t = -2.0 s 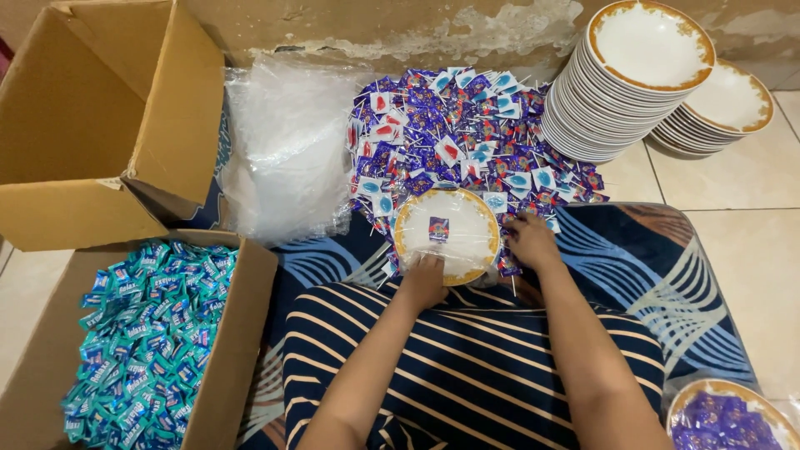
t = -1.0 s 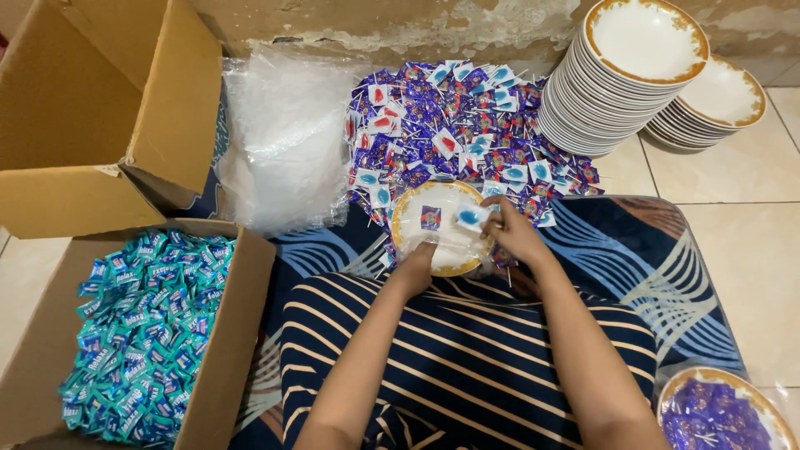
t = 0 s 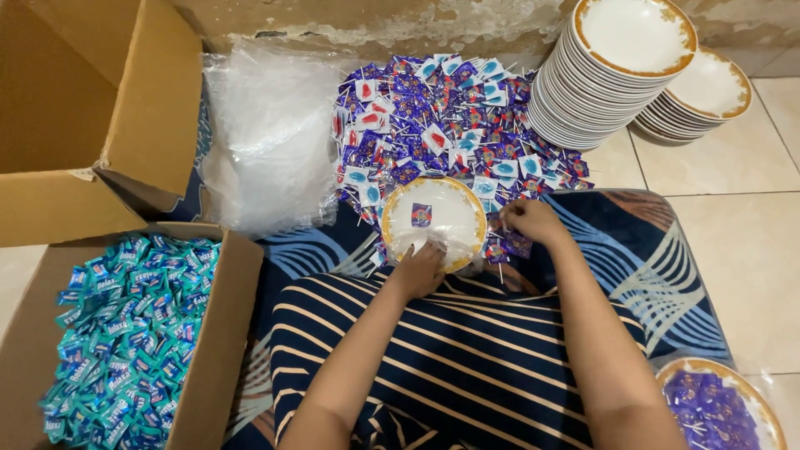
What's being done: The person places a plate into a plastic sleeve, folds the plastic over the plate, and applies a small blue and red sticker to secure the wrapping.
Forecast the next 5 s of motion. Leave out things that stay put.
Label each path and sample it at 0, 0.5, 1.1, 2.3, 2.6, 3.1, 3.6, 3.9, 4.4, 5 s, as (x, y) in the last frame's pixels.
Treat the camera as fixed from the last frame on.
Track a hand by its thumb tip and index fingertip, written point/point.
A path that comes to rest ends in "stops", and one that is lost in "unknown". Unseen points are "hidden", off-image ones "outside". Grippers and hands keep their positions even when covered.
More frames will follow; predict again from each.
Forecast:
purple wrapped lollipop: (435, 247) (435, 224) (434, 218) stops
purple wrapped lollipop: hidden hidden (502, 212) (436, 247) (439, 249) (451, 230) stops
purple wrapped lollipop: hidden hidden hidden hidden hidden hidden (518, 233) (517, 236) (517, 241) (453, 265)
left hand: (446, 275)/(444, 254) (446, 276)/(436, 255) (448, 276)/(438, 251) (431, 261)/(423, 266) (435, 276)/(430, 258) (453, 284)/(451, 262) (463, 291)/(456, 266) (449, 286)/(449, 261) (438, 274)/(439, 263) (433, 268)/(435, 268)
right hand: (500, 218)/(502, 213) (488, 242)/(485, 229) (499, 221)/(498, 204) (492, 224)/(493, 218) (520, 208)/(519, 206) (518, 221)/(519, 207) (520, 243)/(529, 230) (519, 242)/(519, 234) (514, 245)/(519, 245) (459, 258)/(453, 255)

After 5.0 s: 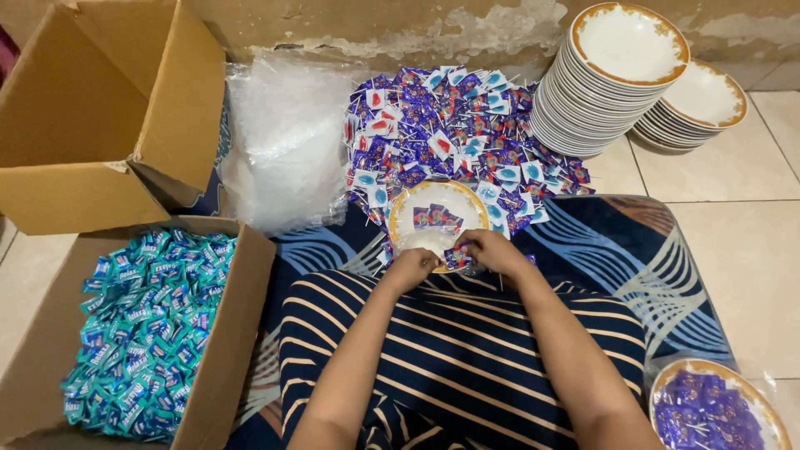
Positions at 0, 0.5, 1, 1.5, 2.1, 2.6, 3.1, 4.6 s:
purple wrapped lollipop: (456, 257) (438, 240) (442, 232) (441, 227) (438, 221) stops
left hand: (437, 261)/(439, 262) (426, 260)/(431, 256) (439, 249)/(435, 237) (450, 247)/(445, 243) (441, 282)/(438, 252) (432, 250)/(430, 253) (438, 268)/(444, 258) (434, 257)/(437, 260)
right hand: (462, 250)/(456, 247) (500, 226)/(494, 219) (498, 233)/(496, 228) (496, 234)/(493, 230) (495, 234)/(496, 230) (491, 235)/(493, 231) stops

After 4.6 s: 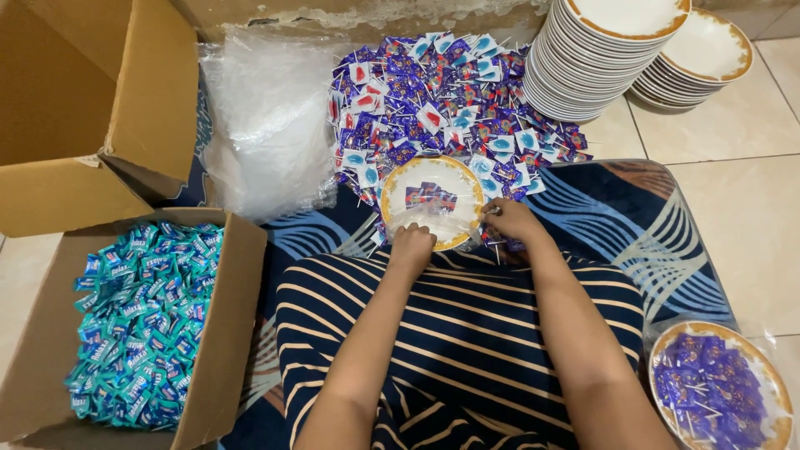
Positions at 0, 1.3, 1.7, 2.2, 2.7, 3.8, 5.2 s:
purple wrapped lollipop: hidden hidden hidden (492, 232) (491, 233) (455, 245) (425, 223)
left hand: (427, 243)/(431, 245) (421, 237)/(423, 243) (418, 250)/(412, 250) (425, 237)/(418, 238) (419, 247)/(421, 245) (437, 257)/(436, 261) (423, 244)/(414, 230)
right hand: (479, 218)/(481, 212) (480, 219)/(481, 212) (482, 220)/(482, 214) (502, 220)/(495, 214) (491, 231)/(502, 210) (472, 228)/(469, 221) (496, 223)/(494, 209)

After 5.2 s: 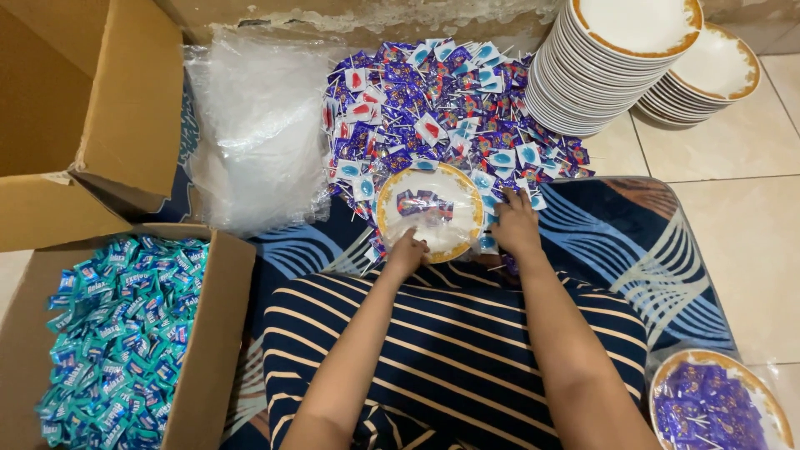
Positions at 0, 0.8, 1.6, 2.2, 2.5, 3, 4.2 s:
purple wrapped lollipop: hidden (502, 207) (425, 236) (433, 250) (430, 261) (425, 222) (426, 218)
left hand: (423, 244)/(413, 230) (427, 246)/(415, 233) (430, 253)/(427, 249) (425, 257)/(427, 264) (424, 262)/(427, 269) (420, 241)/(420, 232) (447, 248)/(439, 237)
right hand: (496, 225)/(494, 211) (505, 205)/(501, 197) (449, 252)/(446, 249) (456, 246)/(454, 233) (458, 241)/(457, 229) (458, 239)/(458, 229) (498, 232)/(502, 212)

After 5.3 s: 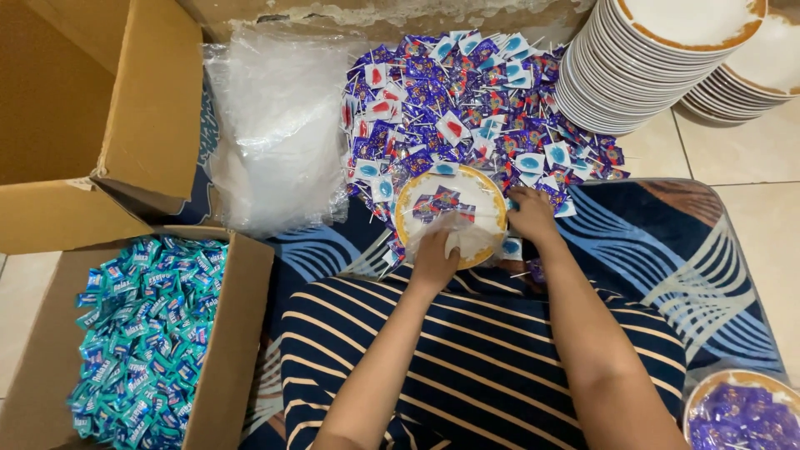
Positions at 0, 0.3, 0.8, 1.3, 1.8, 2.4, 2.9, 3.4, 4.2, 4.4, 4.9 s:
purple wrapped lollipop: (514, 204) (520, 196) (504, 237) (461, 249) (452, 216) (446, 216) (450, 216) (443, 206) (443, 206) (443, 206) hidden
purple wrapped lollipop: hidden hidden hidden hidden hidden hidden (513, 192) (496, 195) (453, 250) (454, 235) (451, 221)
left hand: (458, 247)/(451, 229) (460, 248)/(457, 234) (457, 236)/(468, 248) (445, 256)/(447, 260) (443, 236)/(445, 236) (463, 243)/(461, 250) (470, 247)/(463, 262) (465, 257)/(464, 263) (448, 255)/(445, 249) (460, 244)/(454, 236) (466, 240)/(459, 232)
right hand: (509, 212)/(506, 193) (513, 203)/(511, 186) (504, 229)/(500, 222) (495, 227)/(495, 212) (498, 221)/(494, 216) (511, 208)/(510, 183) (510, 213)/(507, 189) (510, 201)/(507, 194) (480, 236)/(476, 225) (485, 231)/(480, 219) (483, 234)/(478, 225)

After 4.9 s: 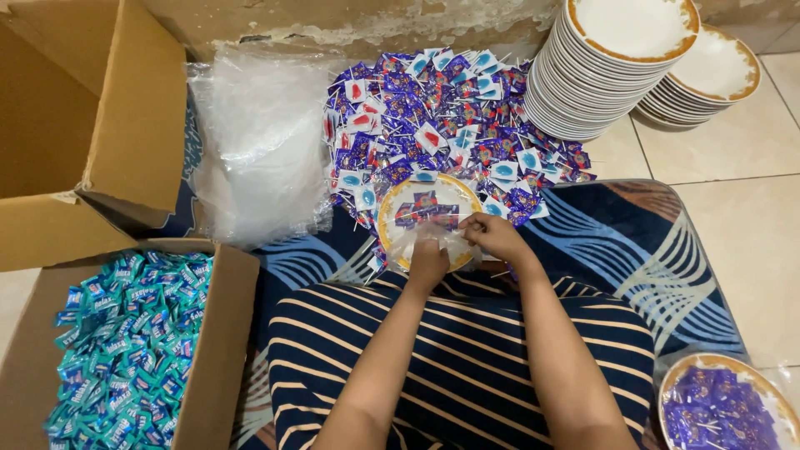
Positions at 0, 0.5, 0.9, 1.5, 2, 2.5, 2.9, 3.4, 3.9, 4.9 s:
purple wrapped lollipop: (435, 225) (434, 221) (425, 215) stops
purple wrapped lollipop: hidden hidden hidden hidden hidden hidden (522, 201) (522, 201) (515, 209) (436, 245)
purple wrapped lollipop: hidden hidden hidden hidden hidden hidden hidden hidden (351, 206) (379, 218)
left hand: (451, 244)/(444, 237) (447, 256)/(440, 261) (433, 257)/(431, 244) (431, 253)/(430, 237) (428, 255)/(427, 256) (365, 234)/(364, 212) (364, 235)/(368, 208) (355, 238)/(357, 215) (350, 214)/(349, 203) (372, 220)/(368, 208)
right hand: (466, 237)/(461, 229) (458, 247)/(445, 252) (449, 259)/(437, 238) (435, 247)/(436, 235) (454, 253)/(444, 252) (496, 237)/(488, 214) (499, 241)/(497, 218) (503, 236)/(503, 206) (505, 221)/(516, 218) (458, 260)/(455, 261)

